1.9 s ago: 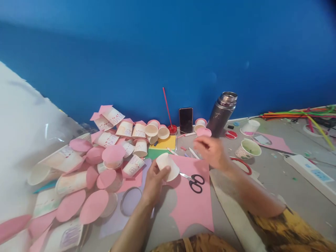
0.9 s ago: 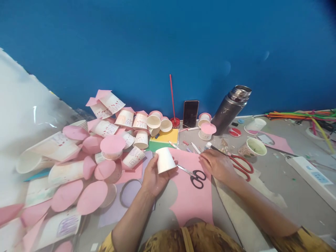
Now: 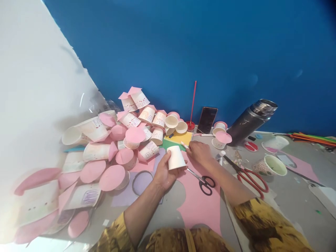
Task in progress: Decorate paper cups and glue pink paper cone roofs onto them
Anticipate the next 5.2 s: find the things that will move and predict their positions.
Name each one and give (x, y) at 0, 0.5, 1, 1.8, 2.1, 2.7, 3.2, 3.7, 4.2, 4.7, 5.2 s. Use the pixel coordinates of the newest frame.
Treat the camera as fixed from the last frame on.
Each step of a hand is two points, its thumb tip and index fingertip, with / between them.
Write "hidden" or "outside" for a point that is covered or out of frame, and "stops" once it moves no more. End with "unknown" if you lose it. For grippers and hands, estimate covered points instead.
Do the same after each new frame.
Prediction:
white paper cup: (176, 157) (175, 159) (178, 161) stops
white acrylic marker with peach tip: (185, 146) (206, 162) (208, 159) (200, 172) (203, 170) (201, 171) (201, 172) (200, 180) (201, 179) (198, 186) (201, 180)
right hand: (188, 147)/(191, 148) (203, 154)/(198, 151) (202, 162)/(196, 163) (192, 173)/(189, 172) (194, 170)/(192, 170) (193, 170)/(191, 170) (192, 170)/(189, 170) (192, 177)/(189, 175) (191, 173)/(188, 173) (189, 182)/(186, 180) (192, 174)/(190, 174)

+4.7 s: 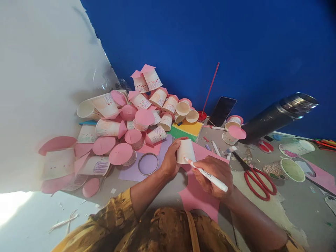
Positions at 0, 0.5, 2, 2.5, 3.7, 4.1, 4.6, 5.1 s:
white acrylic marker with peach tip: (207, 175) (211, 169) (217, 165) (213, 164) (209, 168) (211, 167) (210, 171) (209, 171)
right hand: (195, 169)/(193, 167) (199, 163)/(197, 162) (205, 161)/(202, 162) (204, 162)/(202, 165) (198, 164)/(194, 165) stops

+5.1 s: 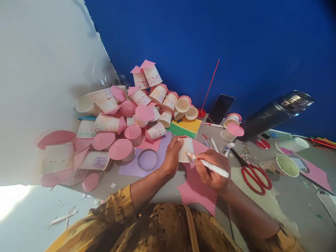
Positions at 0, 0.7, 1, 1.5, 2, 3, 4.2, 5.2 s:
white acrylic marker with peach tip: (208, 165) (211, 164) (211, 162) (213, 161) (217, 160) (214, 160) (211, 161) (209, 163)
right hand: (198, 159)/(195, 160) (199, 157)/(197, 158) (200, 155)/(198, 157) (201, 155)/(200, 157) (205, 155)/(204, 157) (203, 155)/(200, 157) (199, 155)/(198, 157) (198, 158)/(196, 161)

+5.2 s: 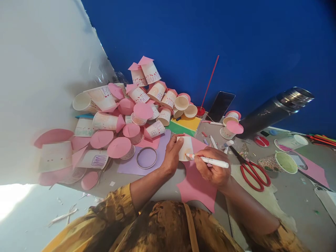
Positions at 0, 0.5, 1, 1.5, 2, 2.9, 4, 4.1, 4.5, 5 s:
white acrylic marker with peach tip: (207, 160) (210, 158) (212, 157) (217, 152) (214, 152) (208, 158) (210, 154) (209, 155) (207, 155) (215, 151)
left hand: (182, 138)/(186, 138) (181, 138)/(186, 139) (181, 137)/(187, 139) (181, 135)/(187, 139) (181, 135)/(186, 139) (185, 138)/(187, 142) (186, 138)/(186, 146) (186, 138)/(186, 146) (188, 139)/(186, 147) (184, 136)/(187, 144)
right hand: (197, 155)/(195, 158) (199, 153)/(197, 156) (201, 152)/(199, 154) (206, 148)/(204, 151) (204, 151)/(202, 155) (197, 157)/(195, 160) (199, 155)/(198, 158) (198, 155)/(197, 159) (196, 156)/(196, 159) (205, 152)/(203, 156)

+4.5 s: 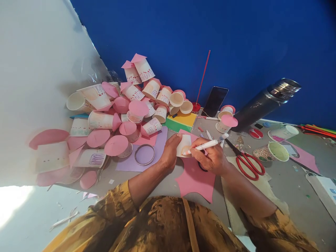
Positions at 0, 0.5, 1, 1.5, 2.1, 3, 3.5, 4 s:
white acrylic marker with peach tip: (202, 147) (209, 142) (207, 143) (218, 139) (205, 147) (202, 150) stops
right hand: (192, 148)/(191, 151) (199, 144)/(198, 148) (198, 145)/(196, 149) (207, 138)/(204, 138) (194, 143)/(192, 146) (193, 148)/(191, 150) stops

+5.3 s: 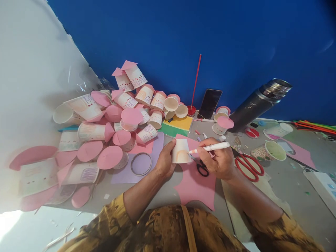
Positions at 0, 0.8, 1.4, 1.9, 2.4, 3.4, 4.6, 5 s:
white acrylic marker with peach tip: (209, 148) (202, 154) (201, 153) (203, 151) (202, 154) (203, 154) (217, 140) (204, 151)
left hand: (177, 138)/(178, 145) (176, 138)/(179, 146) (178, 139)/(176, 148) (176, 138)/(178, 145) (174, 137)/(178, 143) (176, 138)/(177, 146) (173, 135)/(178, 141) (174, 136)/(182, 139)
right hand: (198, 148)/(199, 151) (192, 155)/(191, 158) (190, 155)/(190, 157) (194, 153)/(193, 156) (192, 156)/(189, 157) (195, 157)/(190, 159) (205, 139)/(203, 137) (208, 155)/(198, 147)

